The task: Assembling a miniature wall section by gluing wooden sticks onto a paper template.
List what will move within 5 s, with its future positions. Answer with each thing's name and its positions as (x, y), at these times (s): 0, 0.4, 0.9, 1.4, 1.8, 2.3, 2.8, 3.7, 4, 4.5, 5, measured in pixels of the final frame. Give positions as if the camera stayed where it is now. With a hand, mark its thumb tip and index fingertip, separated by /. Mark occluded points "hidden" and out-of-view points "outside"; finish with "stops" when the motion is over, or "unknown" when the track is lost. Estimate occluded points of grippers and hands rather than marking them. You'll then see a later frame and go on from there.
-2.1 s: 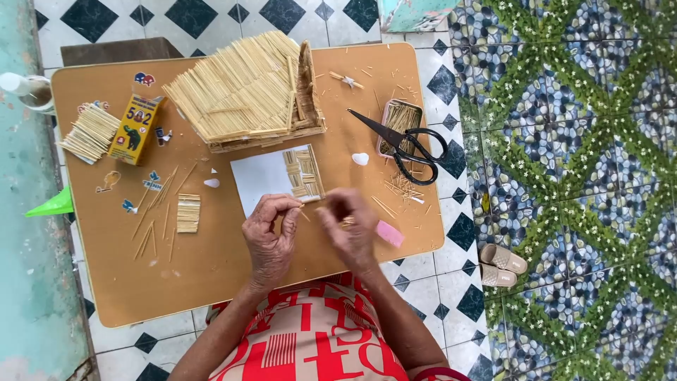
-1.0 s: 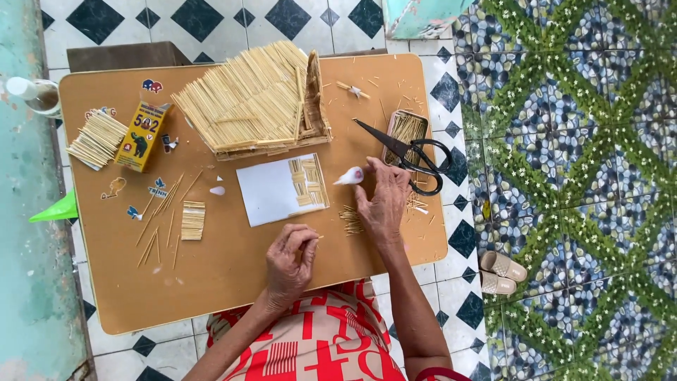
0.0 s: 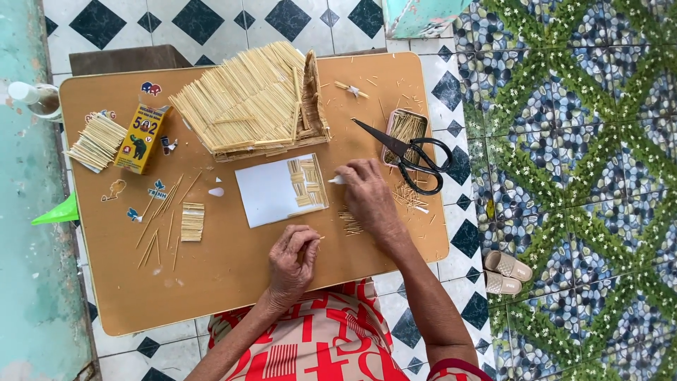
small white glue bottle: (337, 180) (336, 163) (355, 142) (357, 140) (357, 141) (342, 121) (327, 112) (334, 114) stops
left hand: (316, 238)/(317, 239) (314, 236)/(316, 238) (313, 236)/(315, 237) (315, 235)/(315, 237) (314, 236)/(315, 237) (314, 236)/(315, 236) (314, 235)/(315, 237) (308, 226)/(309, 224) (312, 230)/(313, 228) (322, 234)/(324, 236) (318, 238)/(318, 240)
right hand: (351, 187)/(337, 174) (333, 169)/(329, 155) (353, 147)/(352, 133) (357, 147)/(357, 134) (354, 147)/(357, 136) (341, 130)/(343, 117) (338, 122)/(341, 114) (307, 240)/(314, 229) (312, 240)/(319, 231) (334, 232)/(328, 229) (337, 187)/(330, 190)

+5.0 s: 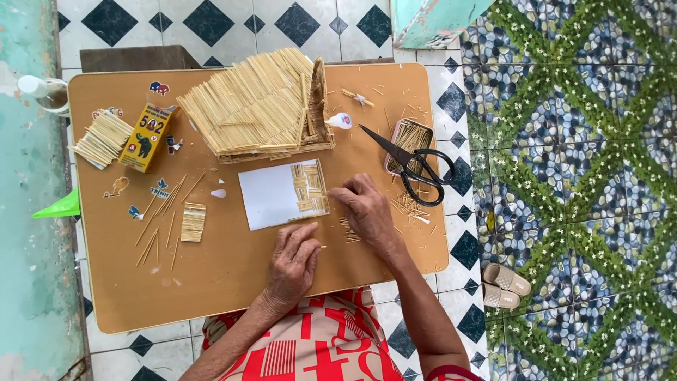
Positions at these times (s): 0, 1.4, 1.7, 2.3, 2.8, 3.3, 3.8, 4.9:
short wooden stick pieces: (323, 247) (311, 240) (311, 240) (311, 241) (310, 241) (310, 241) (310, 242) (317, 243)
right hand: (339, 194)/(332, 197) (337, 192)/(337, 190) (339, 196)/(344, 196) (337, 182)/(343, 182) (331, 181)/(336, 180) (324, 194)/(332, 188) (325, 190)/(334, 184) (327, 195)/(336, 189)

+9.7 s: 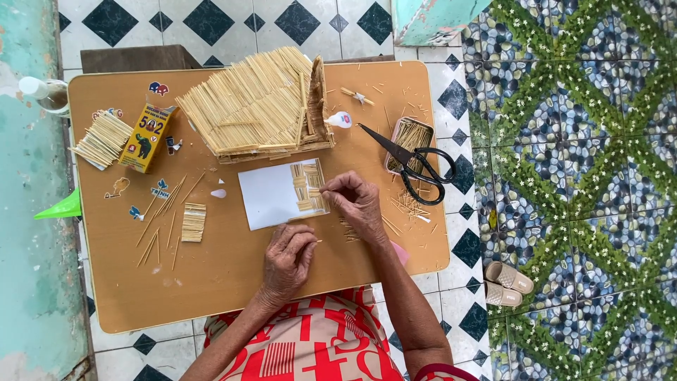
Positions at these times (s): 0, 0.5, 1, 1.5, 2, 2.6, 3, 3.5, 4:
short wooden stick pieces: (319, 241) (319, 241) (319, 240) (318, 241) (319, 241) (318, 241) (318, 241) (319, 244) (299, 232)
thin wooden toothpick: (316, 193) (317, 192) (317, 192) (318, 188) (318, 189) (319, 185) (319, 183) (331, 189) hidden
left hand: (314, 240)/(316, 243) (313, 240)/(315, 243) (313, 240)/(315, 242) (314, 241)/(315, 242) (314, 241)/(314, 242) (314, 241)/(315, 242) (314, 241)/(314, 242) (314, 242)/(316, 243) (293, 230)/(296, 231)
right hand: (321, 193)/(328, 189) (321, 192)/(329, 188) (321, 192)/(329, 188) (324, 189)/(330, 184) (322, 190)/(329, 186) (326, 184)/(334, 180) (326, 180)/(333, 177) (335, 181)/(344, 172) (346, 176)/(337, 168)

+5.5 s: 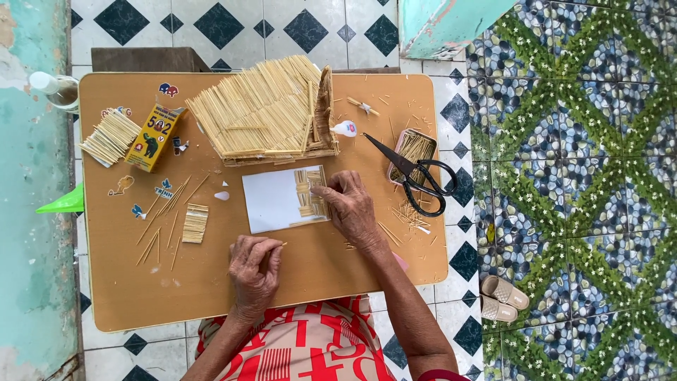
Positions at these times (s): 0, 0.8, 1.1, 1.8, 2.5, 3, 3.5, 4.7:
short wooden stick pieces: (285, 243) (284, 244) (285, 243) (300, 249) stops
left hand: (279, 244)/(279, 246) (280, 244)/(279, 244) (279, 245)/(278, 244) (298, 249)/(294, 246) stops

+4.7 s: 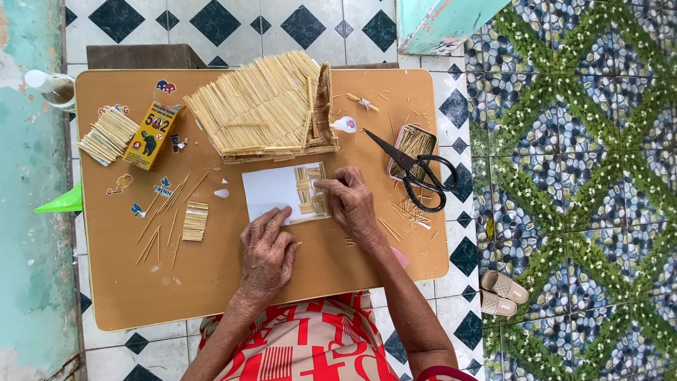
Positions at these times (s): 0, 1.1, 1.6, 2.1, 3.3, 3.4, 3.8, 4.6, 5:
short wooden stick pieces: (299, 242) (299, 243) (299, 243) (298, 242) (300, 242) (300, 242) (301, 247) (313, 237) (312, 232)
thin wooden toothpick: hidden hidden hidden hidden (349, 178) (349, 178) (348, 178) (356, 182) (328, 203)
left hand: (296, 245)/(292, 244) (295, 243)/(293, 243) (295, 243)/(293, 243) (296, 243)/(292, 244) (297, 241)/(293, 245) (296, 242)/(292, 246) (296, 246)/(294, 249) (307, 235)/(310, 237) (310, 234)/(311, 231)
right hand: (337, 188)/(317, 187) (334, 191)/(317, 191) (333, 189)/(317, 189) (335, 186)/(319, 188) (354, 194)/(352, 189) (353, 198)/(354, 192) (353, 183)/(358, 183) (360, 191)/(360, 181) (334, 214)/(331, 197)

